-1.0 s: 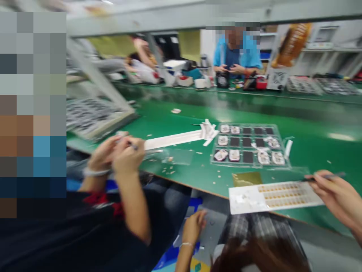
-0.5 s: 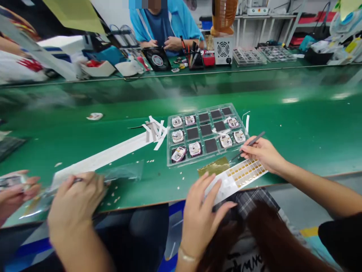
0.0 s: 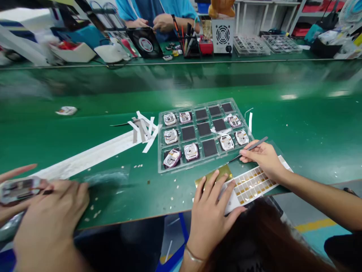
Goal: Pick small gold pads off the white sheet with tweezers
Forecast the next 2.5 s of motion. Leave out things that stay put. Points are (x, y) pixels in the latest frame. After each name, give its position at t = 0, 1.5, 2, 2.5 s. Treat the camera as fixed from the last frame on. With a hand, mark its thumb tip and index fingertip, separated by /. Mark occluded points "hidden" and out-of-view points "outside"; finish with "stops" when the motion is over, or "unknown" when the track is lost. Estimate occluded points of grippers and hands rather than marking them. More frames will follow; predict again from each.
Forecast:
black tweezers: (249, 150) (263, 152) (253, 157) (248, 158)
white sheet with gold pads: (252, 184) (239, 181) stops
left hand: (243, 206)/(236, 183) (252, 204)/(239, 180) (239, 203)/(238, 189) (239, 205)/(238, 189)
right hand: (240, 153)/(245, 150) (252, 152)/(257, 152) (244, 161)/(251, 160) (239, 163)/(246, 162)

